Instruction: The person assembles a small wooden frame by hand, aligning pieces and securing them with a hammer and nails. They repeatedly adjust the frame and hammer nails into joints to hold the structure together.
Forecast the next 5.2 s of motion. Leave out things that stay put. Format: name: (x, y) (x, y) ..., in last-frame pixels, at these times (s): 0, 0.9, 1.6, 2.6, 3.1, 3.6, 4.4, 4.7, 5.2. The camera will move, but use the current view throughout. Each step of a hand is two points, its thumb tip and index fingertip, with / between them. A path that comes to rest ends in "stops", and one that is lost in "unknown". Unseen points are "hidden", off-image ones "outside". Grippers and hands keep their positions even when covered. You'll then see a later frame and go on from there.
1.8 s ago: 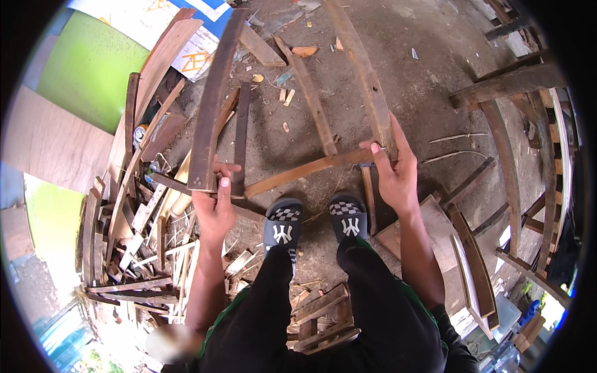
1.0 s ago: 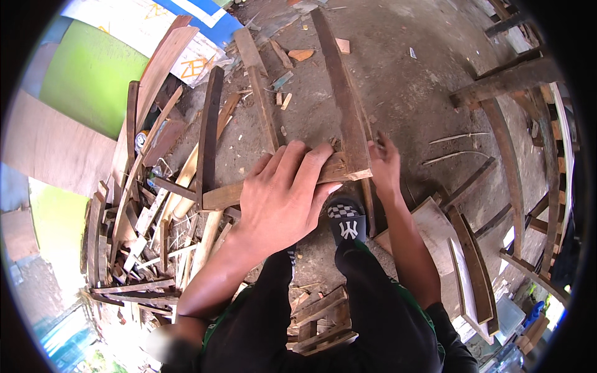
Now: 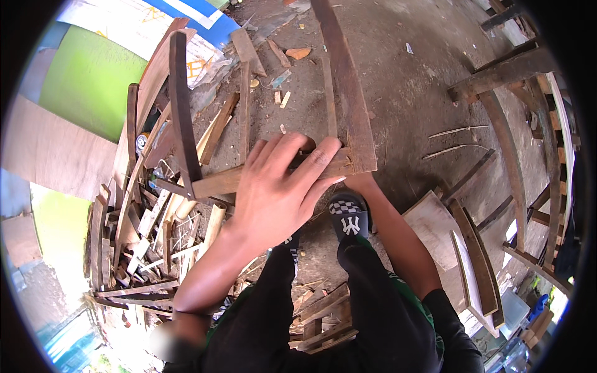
wooden frame with four legs: (280, 173) (276, 176) (278, 186) (294, 167) (288, 183) (285, 182) (259, 194) stops
left hand: (326, 180)/(331, 142) (198, 170)/(185, 142) (194, 153)/(210, 157) (216, 143)/(228, 141) (213, 151)/(225, 152) (202, 156)/(225, 149) (112, 341)/(109, 307) outside outside
right hand: (341, 153)/(341, 147) (352, 153)/(340, 138) (361, 172)/(351, 148) (373, 166)/(361, 158) (364, 169)/(353, 165) (367, 166)/(356, 160) (399, 292)/(356, 147) unknown

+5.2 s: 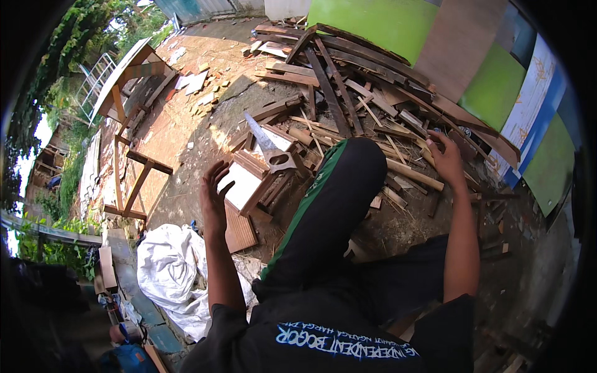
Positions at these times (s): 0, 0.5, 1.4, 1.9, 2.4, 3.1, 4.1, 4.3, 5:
short brown wooden batten: (473, 186) (473, 186) (473, 186) (473, 186) (473, 186) (473, 186) (462, 177) (458, 163) (488, 164)
T-shaped wooden piece: hidden (383, 165) (383, 165) (377, 175) (392, 177) (395, 185) stops
left hand: (202, 176)/(222, 160) (322, 88)/(334, 84) (379, 144)/(370, 129) (378, 154)/(370, 140) (396, 159)/(392, 143) (404, 171)/(411, 152) (411, 163)/(415, 146) (422, 164)/(424, 148) (470, 165)/(463, 161)
right hand: (429, 141)/(431, 132) (419, 183)/(423, 177) (379, 208)/(390, 193) (381, 205)/(390, 191) (394, 217)/(401, 212) (448, 189)/(459, 189) (444, 184)/(447, 181) (441, 174)/(442, 170) (470, 181)/(466, 170)

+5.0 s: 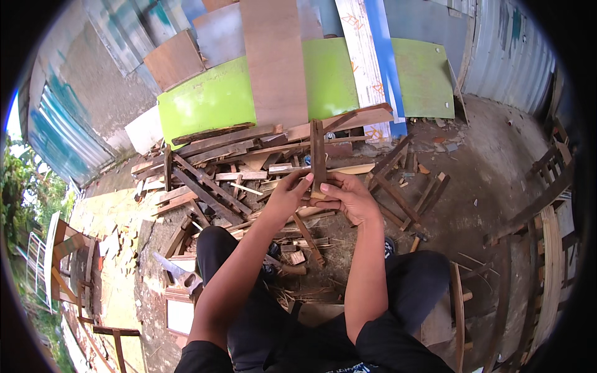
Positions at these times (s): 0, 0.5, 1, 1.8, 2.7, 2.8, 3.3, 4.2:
wooden frame with four legs: (401, 200) (401, 200) (401, 200) (401, 200) (389, 202) (388, 206) (392, 192) (394, 192)
short brown wooden batten: (318, 159) (301, 154) (319, 168) (364, 156) (455, 215) (449, 225) (430, 220) (416, 226)
left hand: (311, 173)/(311, 173) (290, 142)/(271, 122) (310, 178)/(292, 147) (353, 169)/(355, 126) (408, 225)/(419, 207) (406, 231)/(416, 215) (410, 210)/(427, 192) (410, 212)/(429, 194)
right hand: (320, 185)/(314, 179) (324, 211)/(317, 187) (324, 200)/(321, 182) (358, 184)/(360, 160) (453, 219)/(459, 217) (444, 231)/(453, 229) (418, 229)/(427, 225) (407, 229)/(414, 221)

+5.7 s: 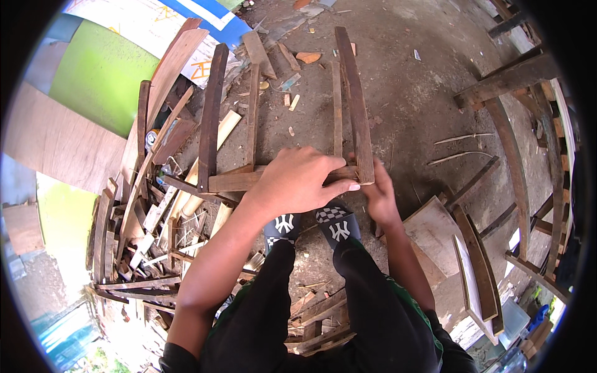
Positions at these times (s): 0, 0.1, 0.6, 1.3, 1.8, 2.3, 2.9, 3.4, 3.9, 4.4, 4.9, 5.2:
left hand: (352, 188)/(332, 176) (351, 188)/(332, 176) (197, 145)/(195, 138) (194, 151)/(215, 155) (190, 151)/(211, 149) (189, 149)/(207, 146) (191, 145)/(206, 143) (193, 145)/(209, 143) (194, 145)/(210, 144) (194, 145)/(209, 144) (195, 145)/(210, 144) (195, 146)/(212, 148)
right hand: (361, 177)/(359, 155) (385, 162)/(370, 142) (362, 155)/(358, 138) (363, 165)/(364, 133) (354, 190)/(366, 134) (346, 195)/(342, 167) (352, 187)/(345, 168) (353, 187)/(348, 174) (355, 186)/(347, 168) (354, 185)/(346, 168) (353, 184)/(349, 173) (354, 188)/(349, 167)

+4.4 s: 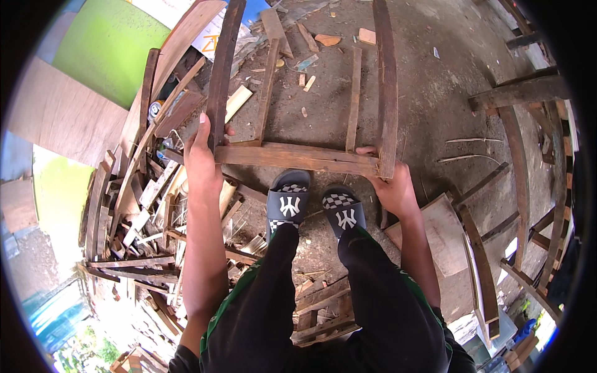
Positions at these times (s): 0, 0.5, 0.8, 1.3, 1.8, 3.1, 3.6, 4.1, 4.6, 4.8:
wooden frame with four legs: (298, 158) (299, 160) (300, 163) (300, 161) (301, 164) (304, 141) (300, 133) (316, 107) (341, 93) (338, 95)
short brown wooden batten: hidden hidden hidden hidden hidden (359, 158) (355, 157) (371, 142) (381, 136) (379, 138)
crumpled black plastic bag: hidden hidden hidden hidden hidden hidden hidden (238, 313) (245, 307) (248, 298)
left hand: (203, 114)/(220, 115) (204, 115)/(221, 116) (205, 116)/(222, 120) (203, 116)/(222, 121) (204, 116)/(224, 121) (84, 301)/(71, 269) outside/(105, 370) (260, 294)/(253, 292) (254, 297)/(245, 296) (248, 295)/(247, 291)
right hand: (368, 172)/(363, 154) (368, 172)/(364, 160) (368, 176)/(366, 153) (389, 166)/(377, 146) (388, 172)/(377, 153) (379, 147)/(374, 131) (381, 139)/(376, 120) (407, 120)/(394, 105) (428, 114)/(410, 104) (424, 114)/(406, 104)

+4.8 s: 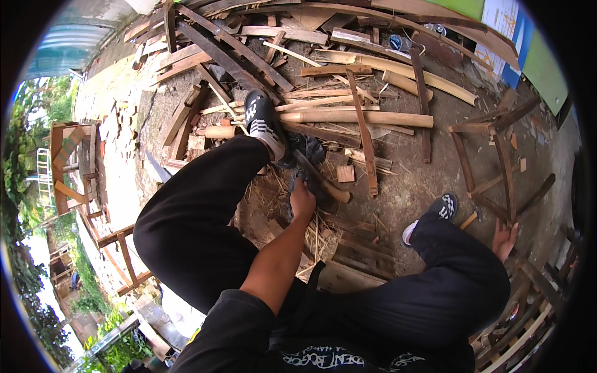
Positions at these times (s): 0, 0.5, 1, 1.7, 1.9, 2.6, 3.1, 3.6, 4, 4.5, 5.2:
wooden frame with four legs: (502, 170) (501, 168) (501, 168) (497, 168) (497, 169) (488, 170) (490, 166) (490, 169) (488, 172) stops
crumpled black plastic bag: (302, 186) (304, 201) (304, 201) (304, 201) (304, 201) (304, 201) (304, 201) (304, 201) hidden hidden hidden
black plastic bag of nails: (312, 150) (304, 147) (301, 151) (333, 152) (340, 160) (441, 160) (435, 171) (435, 171) (435, 171) (426, 175) (427, 170)
left hand: (303, 183)/(301, 180) (316, 163)/(304, 152) (317, 159)/(311, 156) (349, 175)/(348, 167) (354, 173)/(355, 165) (434, 191)/(442, 185) (427, 199)/(436, 180) (454, 191)/(456, 181) (429, 172)/(447, 176) (425, 171)/(430, 169) (423, 169)/(429, 168)
right hand: (517, 225)/(515, 212) (517, 225)/(515, 213) (516, 228)/(515, 216) (512, 224)/(511, 215) (511, 225)/(509, 217) (505, 223)/(506, 213) (506, 213)/(503, 202) (505, 216)/(502, 206) (509, 223)/(505, 211) stops

